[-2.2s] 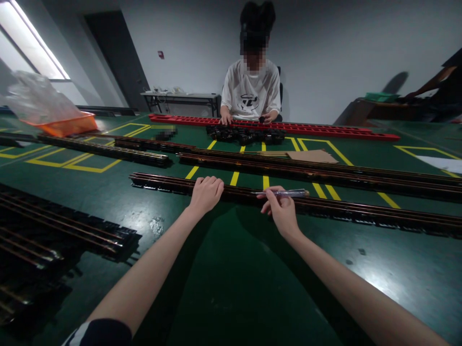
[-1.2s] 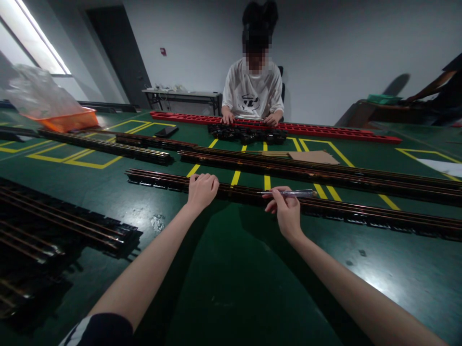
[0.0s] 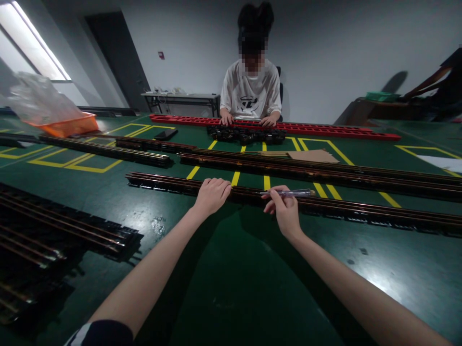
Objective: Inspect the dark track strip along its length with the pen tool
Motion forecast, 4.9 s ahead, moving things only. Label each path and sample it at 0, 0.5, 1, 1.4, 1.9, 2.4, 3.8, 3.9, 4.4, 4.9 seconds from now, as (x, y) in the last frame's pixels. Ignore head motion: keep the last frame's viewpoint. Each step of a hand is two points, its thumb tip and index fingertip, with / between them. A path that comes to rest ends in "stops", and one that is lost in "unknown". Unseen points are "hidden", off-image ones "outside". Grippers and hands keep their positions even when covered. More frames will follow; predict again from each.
long dark track strip with copper rails: (303, 204) (302, 204) (299, 203) (298, 203) (294, 203) (291, 202) stops
left hand: (231, 185)/(230, 187) (227, 183)/(226, 186) (224, 181)/(224, 186) (223, 181)/(223, 186) (217, 180)/(219, 185) (212, 179)/(215, 185) (228, 185)/(228, 186) (228, 184)/(228, 186) (224, 181)/(222, 186) (224, 181)/(223, 187)

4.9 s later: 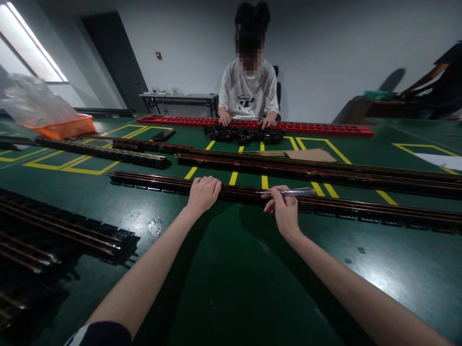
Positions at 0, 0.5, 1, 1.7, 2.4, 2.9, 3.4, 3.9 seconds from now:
long dark track strip with copper rails: (285, 200) (281, 199) (278, 199) (277, 198) (276, 199) (272, 198) (269, 197) (268, 197)
left hand: (221, 181)/(220, 187) (214, 180)/(214, 187) (211, 180)/(213, 186) (210, 180)/(210, 187) (223, 183)/(224, 186) (218, 179)/(218, 186) (214, 179)/(215, 186) (218, 181)/(219, 186)

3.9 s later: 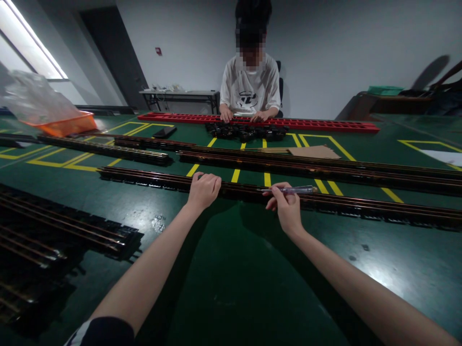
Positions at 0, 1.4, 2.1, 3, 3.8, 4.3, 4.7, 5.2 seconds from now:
long dark track strip with copper rails: (271, 194) (266, 194) (265, 194) (265, 194) (260, 192) (259, 192) (257, 192) (253, 191)
left hand: (220, 178)/(221, 183) (215, 173)/(216, 182) (221, 178)/(220, 183) (230, 180)/(229, 183) (223, 178)/(221, 183) (222, 178)/(221, 184) (218, 178)/(219, 182) (214, 177)/(217, 183)

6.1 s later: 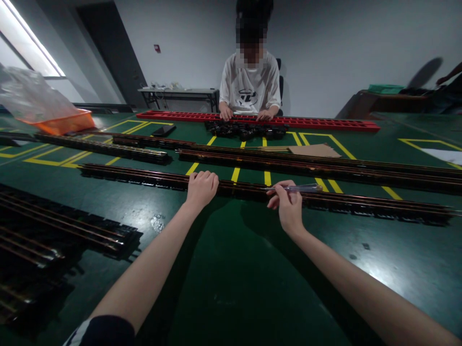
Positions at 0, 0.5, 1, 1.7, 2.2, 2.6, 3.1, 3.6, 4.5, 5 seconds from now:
long dark track strip with copper rails: (252, 190) (252, 191) (249, 190) (245, 189) (245, 189) (245, 189) (240, 188) (239, 189) (240, 189) (236, 189)
left hand: (217, 176)/(216, 182) (227, 181)/(227, 181) (223, 177)/(221, 182) (219, 176)/(218, 181) (218, 176)/(218, 181) (218, 175)/(217, 182) (214, 174)/(213, 182) (214, 175)/(214, 182) (224, 178)/(223, 181) (219, 176)/(218, 182)
right hand: (276, 184)/(275, 189) (276, 184)/(275, 188) (273, 184)/(271, 189) (274, 184)/(272, 189) (274, 184)/(272, 188) (275, 184)/(273, 188) (279, 184)/(278, 188) (286, 183)/(284, 189) (282, 184)/(281, 189) (276, 183)/(276, 188)

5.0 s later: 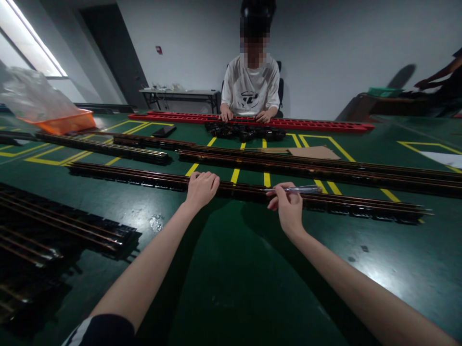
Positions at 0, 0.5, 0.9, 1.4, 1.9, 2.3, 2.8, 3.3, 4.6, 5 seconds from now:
long dark track strip with copper rails: (235, 190) (232, 189) (232, 190) (231, 190) (225, 189) (225, 189) (226, 189) (222, 188) stops
left hand: (219, 177)/(218, 182) (214, 177)/(215, 182) (215, 176)/(215, 182) (213, 176)/(215, 182) (207, 175)/(210, 182) (219, 180)/(220, 183) (222, 180)/(222, 183) (217, 177)/(216, 182) (224, 181)/(224, 181) (227, 182)/(227, 183)

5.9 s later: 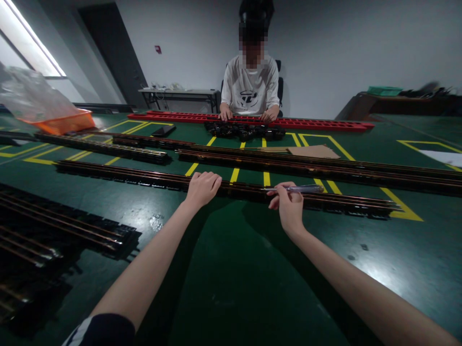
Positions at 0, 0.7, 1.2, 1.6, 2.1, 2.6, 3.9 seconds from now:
long dark track strip with copper rails: (216, 187) (213, 187) (212, 186) (211, 187) (203, 185) (202, 184) (199, 184)

